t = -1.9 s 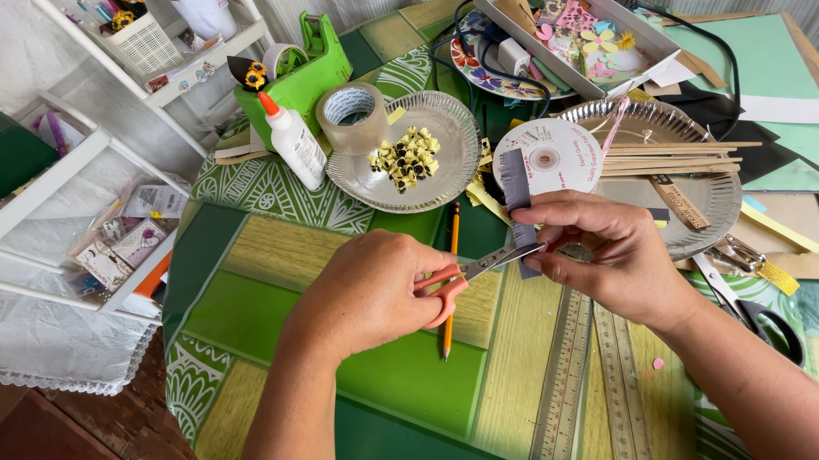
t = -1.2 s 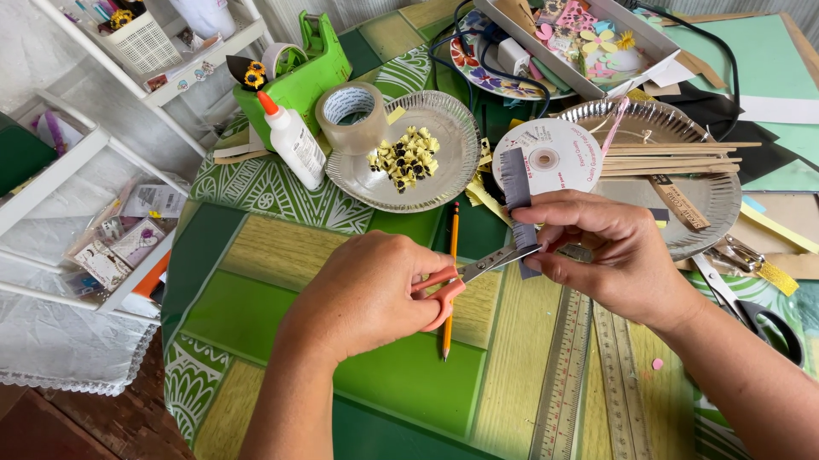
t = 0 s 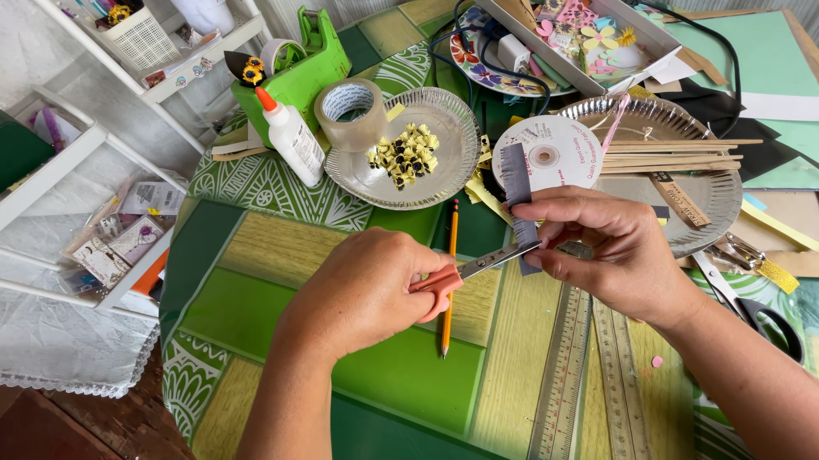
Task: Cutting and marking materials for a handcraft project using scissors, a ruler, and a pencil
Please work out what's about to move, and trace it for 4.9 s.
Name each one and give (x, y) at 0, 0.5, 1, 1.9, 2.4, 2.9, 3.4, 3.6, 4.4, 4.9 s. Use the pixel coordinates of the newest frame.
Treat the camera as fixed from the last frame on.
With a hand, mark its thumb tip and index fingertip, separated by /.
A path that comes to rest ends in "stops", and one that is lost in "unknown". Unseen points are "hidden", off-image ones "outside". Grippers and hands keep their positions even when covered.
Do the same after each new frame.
orange-handled scissors: (461, 272) (461, 273) (461, 274) (460, 273) (461, 271) (461, 270) (462, 269) (462, 272) (472, 251) (546, 228)
fringed dark paper strip: (518, 201) (520, 202) (517, 201) (518, 199) (519, 198) (518, 198) (520, 196) (519, 197) (521, 165) (517, 159)
left hand: (446, 291)/(445, 294) (443, 294)/(447, 288) (449, 298)/(424, 305) (449, 298)/(444, 294) (441, 297)/(444, 297) (445, 297)/(446, 291) (438, 295)/(450, 290) (450, 298)/(450, 282) (464, 286)/(471, 269) (569, 261)/(564, 234)
right hand: (533, 265)/(520, 214) (532, 264)/(525, 230) (532, 265)/(520, 224) (533, 264)/(520, 220) (534, 266)/(520, 219) (534, 263)/(521, 218) (534, 264)/(523, 218) (534, 263)/(520, 219) (548, 248)/(538, 206) (602, 188)/(595, 171)

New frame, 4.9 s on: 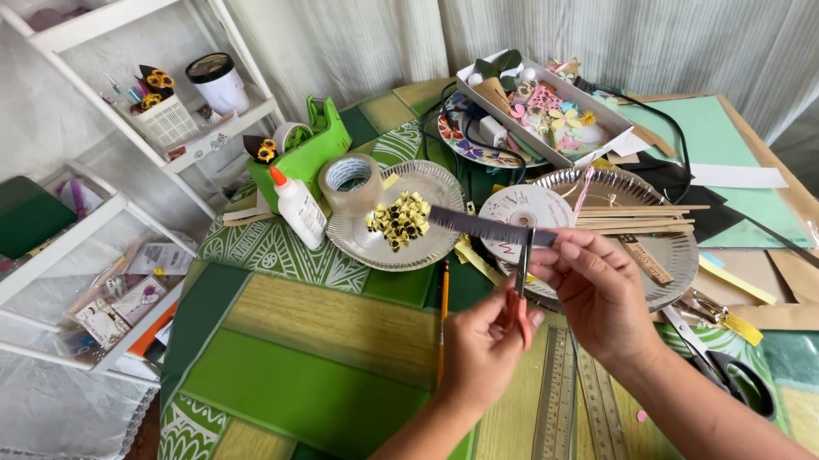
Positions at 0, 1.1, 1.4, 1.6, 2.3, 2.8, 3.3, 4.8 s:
orange-handled scissors: (521, 289) (525, 303) stops
fringed dark paper strip: (493, 229) (496, 248) stops
right hand: (567, 253)/(559, 239) (552, 261)/(553, 263) (553, 261)/(553, 263) (552, 262)/(553, 262) (555, 261)/(556, 259) (554, 261)/(556, 262) (555, 260)/(556, 259) (549, 261)/(553, 264)

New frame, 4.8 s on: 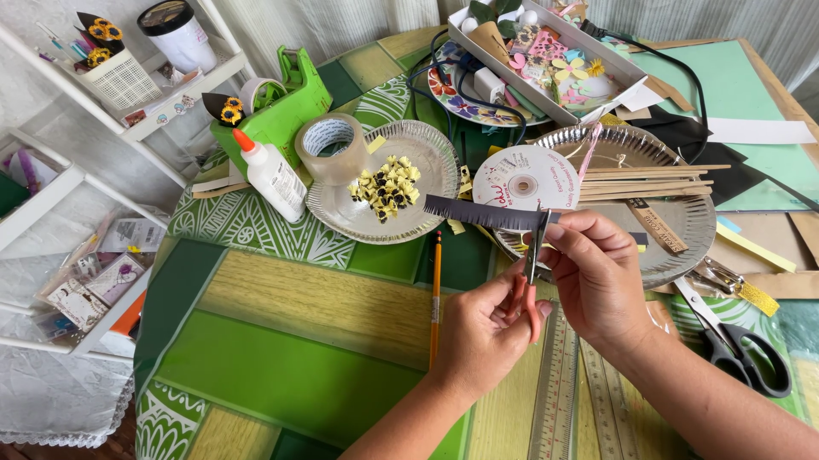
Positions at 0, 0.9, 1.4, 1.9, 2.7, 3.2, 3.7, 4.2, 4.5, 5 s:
orange-handled scissors: (530, 281) (528, 279) (530, 278) (528, 279) (551, 298) (556, 303) stops
fringed dark paper strip: (493, 216) (492, 214) (491, 213) (490, 209) (517, 226) (523, 233) stops
left hand: (545, 305)/(548, 274) (542, 301)/(541, 306) (543, 303)/(543, 300) (542, 300)/(543, 295) (566, 326)/(564, 315) (569, 332)/(569, 304) (565, 329)/(565, 296) (563, 330)/(563, 294) (564, 329)/(562, 298) (567, 332)/(569, 310)
right hand: (552, 230)/(557, 234) (558, 227)/(558, 229) (557, 228)/(559, 229) (557, 229)/(554, 233) (597, 257)/(570, 237) (592, 262)/(566, 244) stops

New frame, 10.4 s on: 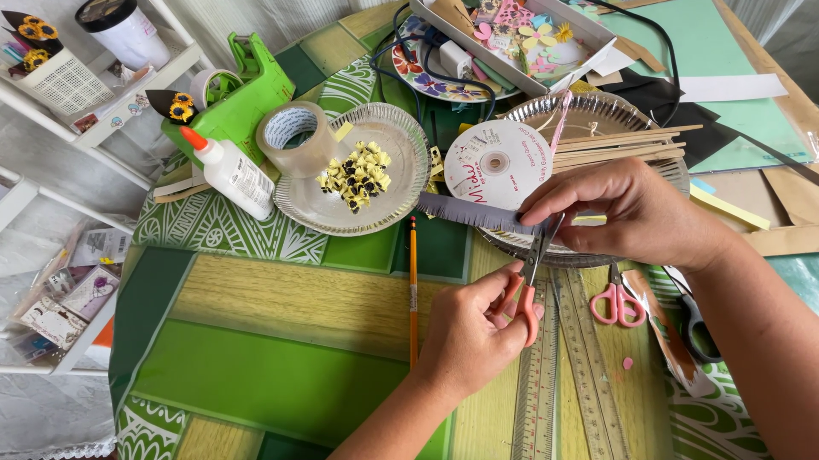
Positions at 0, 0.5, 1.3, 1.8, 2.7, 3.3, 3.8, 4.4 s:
orange-handled scissors: (529, 282) (528, 282) (493, 290) (278, 290) (296, 281) (451, 425) (442, 416) (410, 443)
fringed dark paper strip: (481, 215) (482, 213) (494, 186) (438, 239) (423, 227) stops
plain dark paper strip: hidden hidden hidden (594, 221) (552, 218) (531, 216) (565, 219) (461, 415)
left hand: (534, 307)/(528, 272) (531, 304)/(528, 274) (481, 318)/(477, 326) (312, 296)/(296, 292) (323, 302)/(300, 270) (436, 436)/(425, 448) (429, 437)/(426, 435) (421, 349)/(383, 347)
right hand: (554, 241)/(522, 222) (553, 239)/(523, 221) (561, 220)/(532, 199) (495, 261)/(471, 247) (469, 204)/(455, 171) (560, 217)/(544, 204) (569, 215)/(565, 214) (471, 379)/(459, 380)

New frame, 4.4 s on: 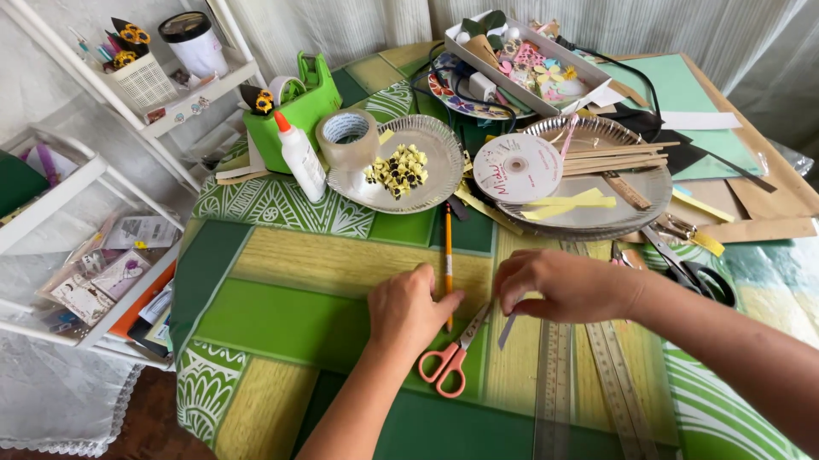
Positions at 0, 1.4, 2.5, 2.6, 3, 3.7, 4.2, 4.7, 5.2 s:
plain dark paper strip: (507, 328) (591, 351) (665, 409) (649, 413) (666, 426) (676, 441) (525, 362) (507, 339) (505, 340)
yellow pencil: (448, 267) (439, 338) (479, 381) (479, 378) (470, 369) (478, 367) (477, 354) (472, 358) (483, 358)
clear ruler with dark markings: (608, 354) (608, 354) (588, 398) (596, 417) stops
left hand: (461, 299)/(428, 299) (489, 311)/(478, 312) (525, 342)/(511, 345) (523, 337)/(514, 346) (515, 328)/(508, 337) (515, 330)/(512, 338) (484, 317)/(486, 305) (503, 346)/(501, 311) (509, 351)/(500, 314)
right hand: (510, 312)/(498, 315) (594, 376)/(595, 310) (681, 394)/(648, 371) (674, 387)/(674, 397) (676, 396)/(678, 399) (668, 402)/(686, 408) (522, 340)/(516, 343) (515, 323)/(506, 328) (572, 440)/outside

